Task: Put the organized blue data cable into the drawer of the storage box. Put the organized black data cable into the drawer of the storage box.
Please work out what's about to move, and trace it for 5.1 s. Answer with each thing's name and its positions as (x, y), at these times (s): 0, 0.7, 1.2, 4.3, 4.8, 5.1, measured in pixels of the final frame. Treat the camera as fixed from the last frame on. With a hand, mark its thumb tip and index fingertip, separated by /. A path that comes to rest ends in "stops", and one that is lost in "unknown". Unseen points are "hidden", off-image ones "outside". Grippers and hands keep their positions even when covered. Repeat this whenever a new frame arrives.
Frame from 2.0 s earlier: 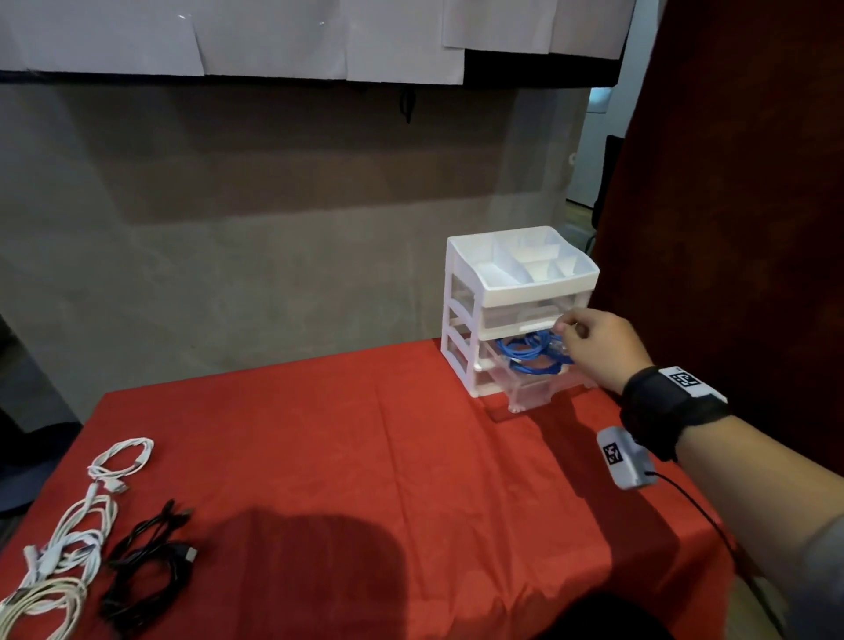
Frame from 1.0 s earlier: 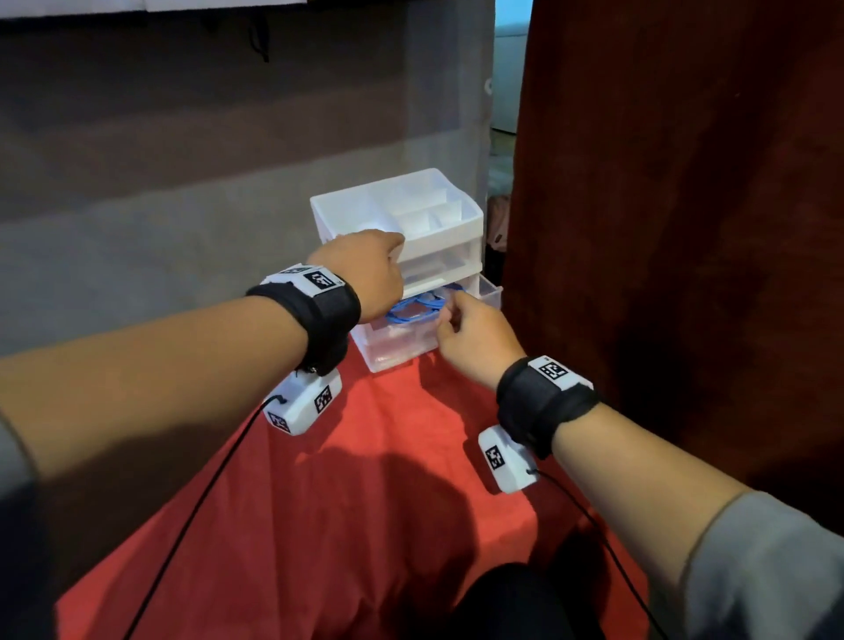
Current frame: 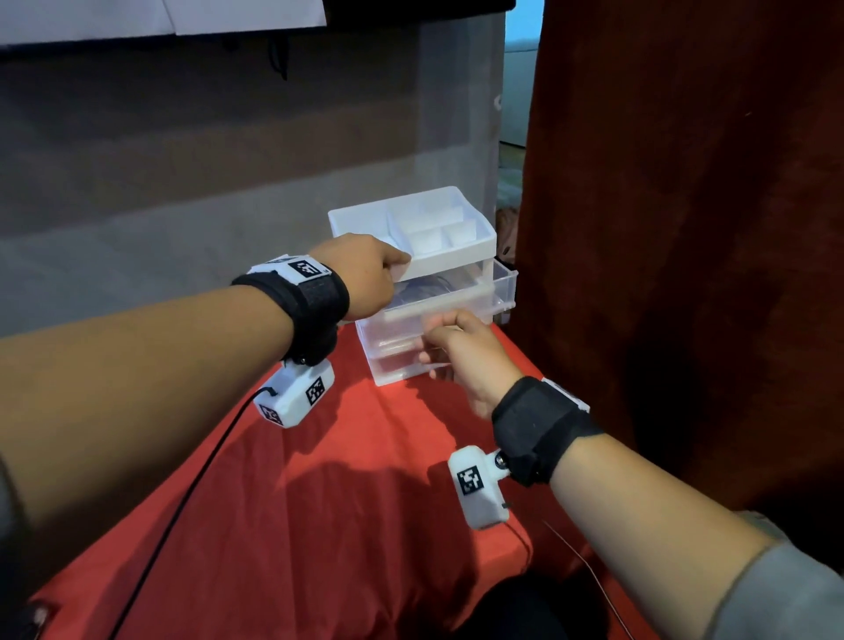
black coiled cable: outside outside outside hidden hidden (445, 304)
left hand: (380, 265)/(411, 248) (267, 351)/(293, 332) unknown
right hand: (430, 336)/(430, 328) (403, 404)/(402, 410) unknown

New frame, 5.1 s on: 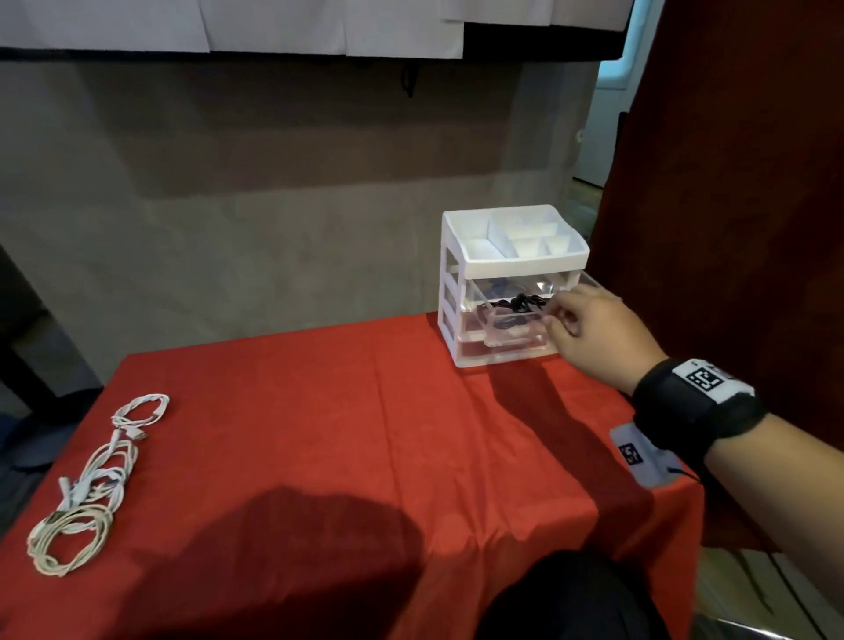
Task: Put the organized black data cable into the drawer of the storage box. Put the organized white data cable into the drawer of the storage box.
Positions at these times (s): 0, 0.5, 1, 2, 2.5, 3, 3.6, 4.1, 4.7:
clear plastic top drawer: (530, 310) (534, 309) (522, 291) stops
clear plastic bottom drawer: (504, 352) (504, 352) (504, 352) (516, 359) (527, 377) (535, 372) stops

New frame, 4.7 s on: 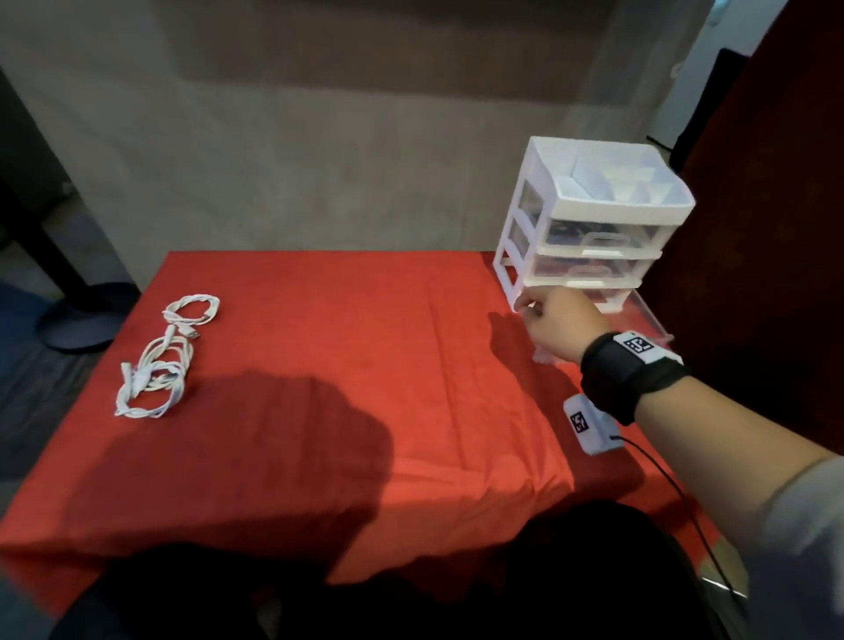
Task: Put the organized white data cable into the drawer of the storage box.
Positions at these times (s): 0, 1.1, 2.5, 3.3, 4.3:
white coiled cable: (149, 391) hidden hidden (580, 322) (580, 322)

